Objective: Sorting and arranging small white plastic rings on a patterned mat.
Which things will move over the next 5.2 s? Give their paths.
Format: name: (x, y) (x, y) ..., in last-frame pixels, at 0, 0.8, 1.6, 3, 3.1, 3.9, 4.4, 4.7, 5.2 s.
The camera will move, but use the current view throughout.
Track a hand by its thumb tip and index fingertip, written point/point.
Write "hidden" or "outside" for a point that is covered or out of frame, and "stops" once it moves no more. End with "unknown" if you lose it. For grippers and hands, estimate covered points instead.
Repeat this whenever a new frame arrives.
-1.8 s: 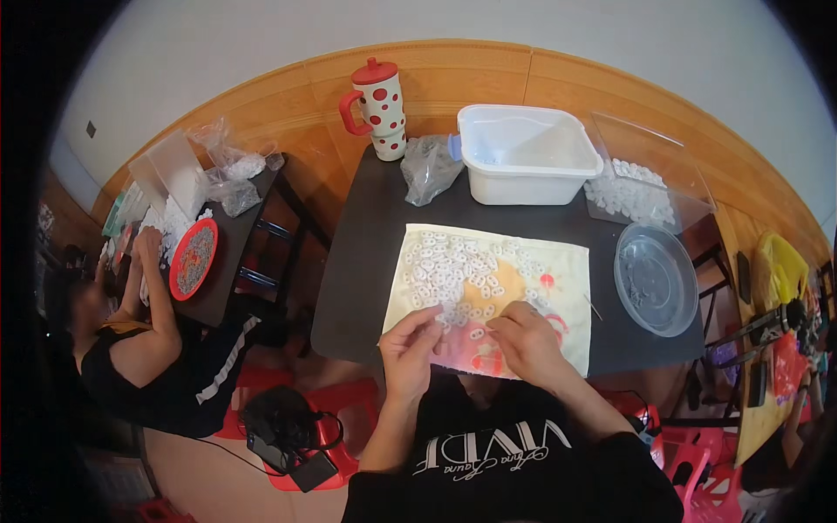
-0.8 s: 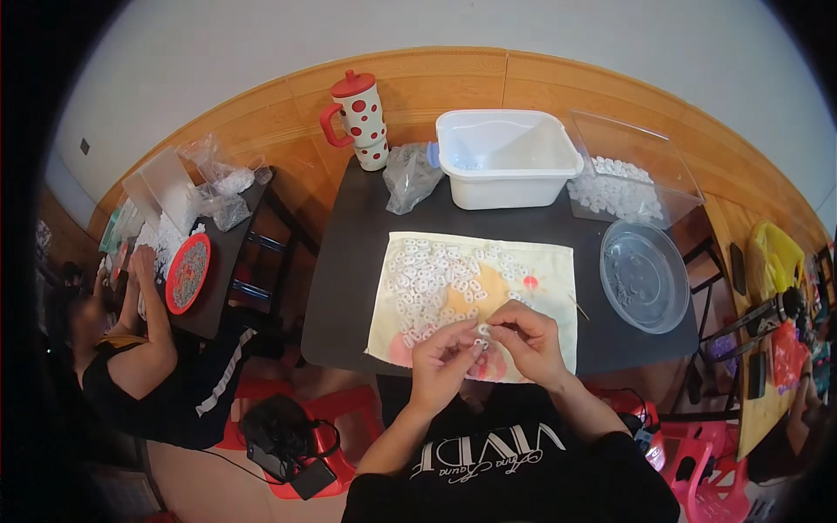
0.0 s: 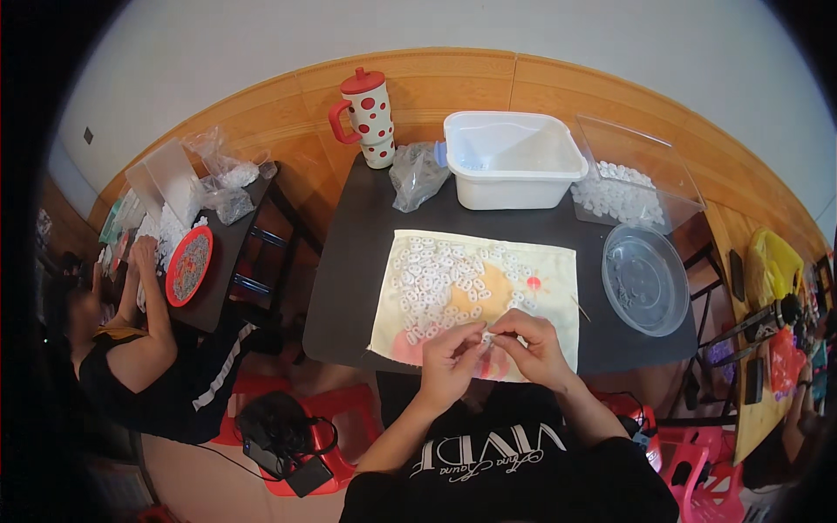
left hand: (480, 344)/(481, 322) (465, 347)/(476, 340) (468, 352)/(480, 340) (460, 339)/(459, 313) (459, 337)/(458, 312) (481, 332)/(493, 317) (502, 341)/(512, 334) (497, 341)/(505, 335) (502, 330)/(509, 319)
right hand: (496, 340)/(493, 332) (493, 354)/(484, 344) (493, 362)/(485, 353) (528, 303)/(517, 286) (517, 304)/(507, 288) (506, 336)/(505, 325) (643, 258)/(640, 249) (637, 263)/(631, 254) (615, 282)/(610, 276)

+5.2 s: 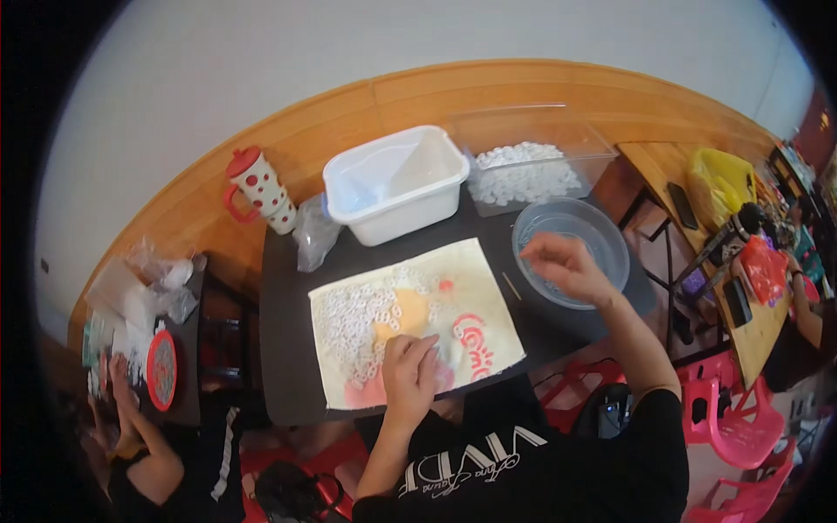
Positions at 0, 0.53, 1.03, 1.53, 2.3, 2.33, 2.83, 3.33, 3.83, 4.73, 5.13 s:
left hand: (432, 354)/(434, 342) (439, 368)/(441, 355) (438, 379)/(433, 379) (435, 385)/(430, 383) (428, 375)/(427, 372) (428, 374)/(427, 371) (424, 366)/(423, 363) (430, 366)/(425, 360) (430, 367)/(425, 365) (416, 364)/(426, 362) (420, 364)/(426, 360)
right hand: (531, 269)/(523, 266) (444, 354)/(439, 346) (513, 298)/(509, 288) (515, 298)/(510, 295) (438, 280)/(432, 272) (436, 280)/(431, 272) (437, 351)/(428, 347) (445, 358)/(437, 354) (440, 362)/(436, 360) (443, 373)/(433, 369) (447, 344)/(437, 329)

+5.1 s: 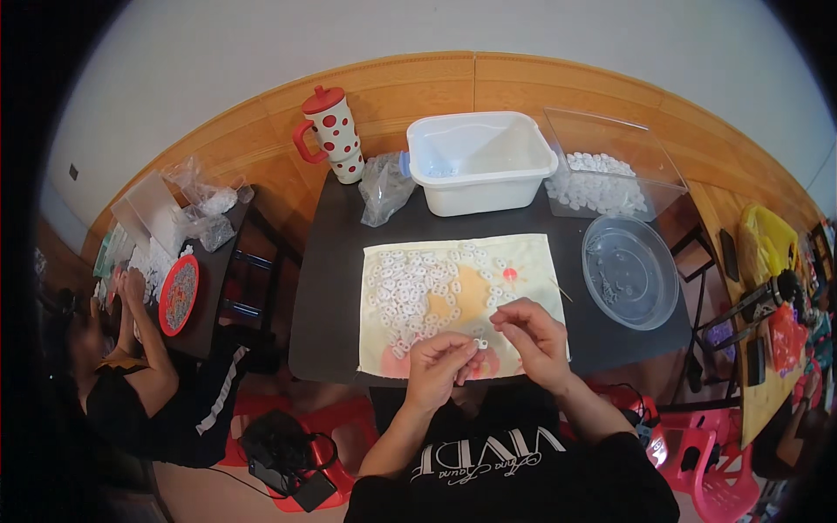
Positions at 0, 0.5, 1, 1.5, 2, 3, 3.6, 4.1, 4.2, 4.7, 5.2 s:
small white plastic ring: (481, 344) (481, 345) (480, 344) (452, 347) (448, 345) (465, 349) (468, 352) (475, 352) (475, 352) (470, 350) (466, 354)
small white plastic ring: hidden hidden hidden hidden hidden hidden (491, 318) (469, 338) (469, 339) (469, 345) (467, 351)
left hand: (469, 345)/(476, 342) (477, 351)/(485, 347) (471, 347)/(476, 342) (445, 352)/(441, 331) (440, 349)/(433, 328) (458, 353)/(455, 328) (462, 355)/(459, 331) (466, 356)/(462, 324) (467, 356)/(463, 326) (463, 354)/(463, 332) (461, 359)/(464, 341)
right hand: (503, 331)/(499, 314) (489, 345)/(482, 327) (492, 345)/(489, 318) (494, 335)/(483, 323) (473, 317)/(465, 312) (504, 327)/(493, 319) (497, 321)/(493, 316) (481, 338)/(475, 334) (481, 339)/(475, 335) (482, 347)/(475, 342) (482, 354)/(473, 348)

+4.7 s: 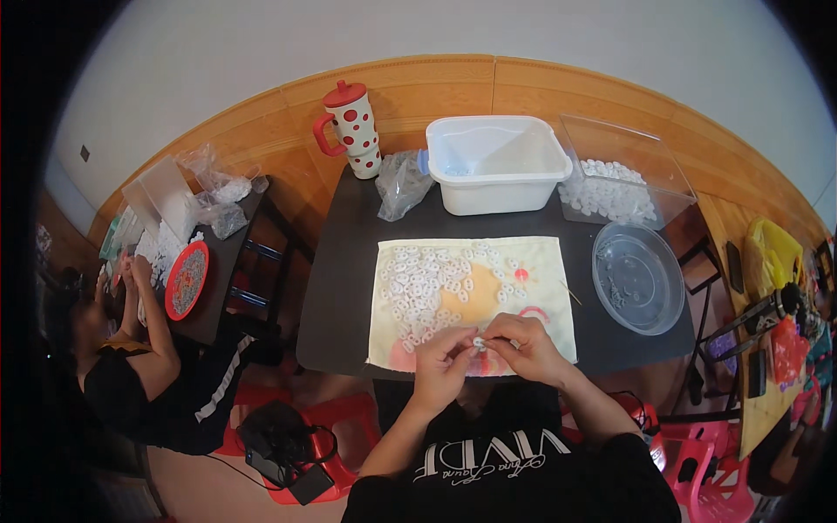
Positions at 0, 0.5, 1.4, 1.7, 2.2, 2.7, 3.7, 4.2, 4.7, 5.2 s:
left hand: (472, 350)/(473, 328) (469, 355)/(473, 337) (470, 357)/(477, 341) (471, 359)/(472, 353) (464, 362)/(468, 357) (462, 363)/(465, 358) (455, 349)/(462, 336) (457, 347)/(463, 334) (461, 348)/(462, 335) (457, 346)/(458, 328)
right hand: (491, 343)/(484, 339) (491, 351)/(482, 344) (492, 355)/(482, 351) (493, 363)/(485, 358) (491, 373)/(480, 365) (488, 372)/(479, 367) (520, 304)/(517, 298) (493, 346)/(490, 334) (472, 265)/(461, 261) (478, 315)/(472, 305)

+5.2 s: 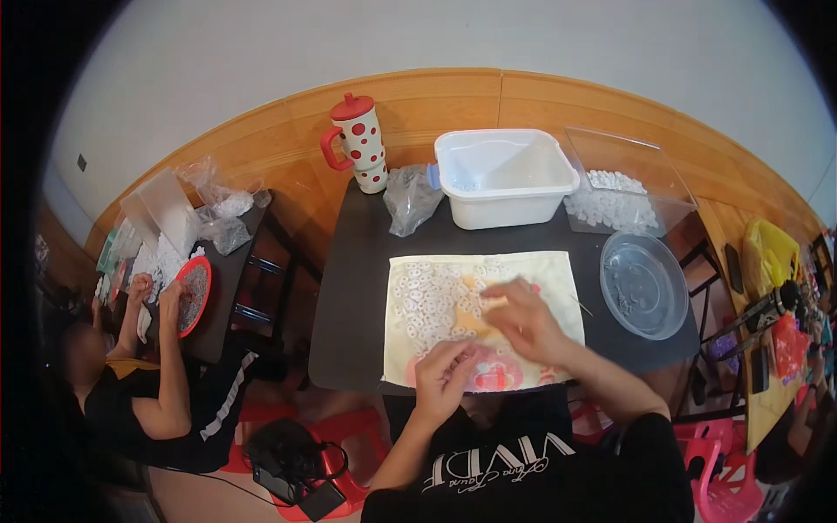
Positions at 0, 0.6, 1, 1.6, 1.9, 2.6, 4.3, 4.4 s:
left hand: (473, 359)/(473, 342) (467, 358)/(470, 351) (465, 356)/(467, 349) (471, 360)/(475, 353) (476, 356)/(481, 348) (480, 361)/(486, 349) stops
right hand: (493, 328)/(488, 319) (605, 290)/(604, 287) (641, 283)/(639, 279) (629, 264)/(625, 262) (636, 262)/(631, 259) (602, 286)/(601, 286) (500, 354)/(496, 350) (500, 353)/(496, 349)

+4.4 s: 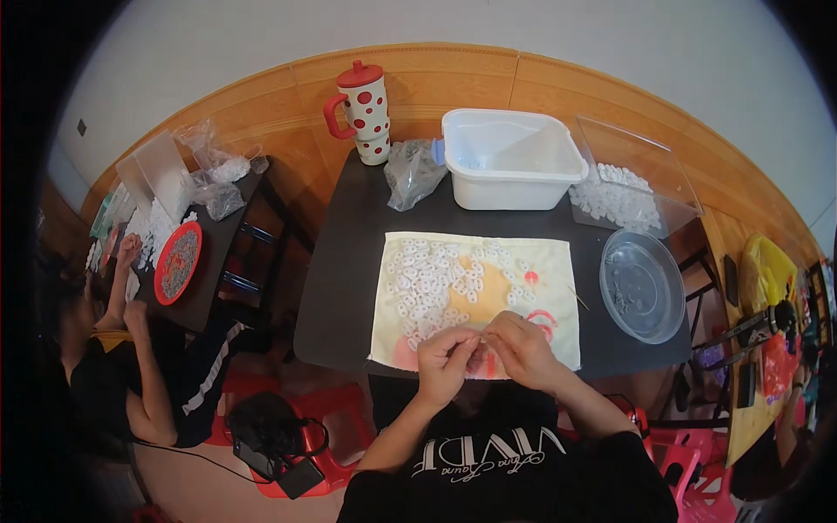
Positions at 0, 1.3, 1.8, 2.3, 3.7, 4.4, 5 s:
left hand: (475, 339)/(481, 339) (475, 340)/(478, 331) (477, 342)/(475, 332) (473, 335)/(476, 329) (472, 337)/(475, 316) (475, 341)/(482, 322) (472, 345)/(479, 340)
right hand: (493, 340)/(489, 336) (491, 337)/(490, 314) (488, 341)/(492, 321) (507, 343)/(504, 330) (491, 330)/(488, 324) (497, 340)/(492, 331) (494, 352)/(486, 344)

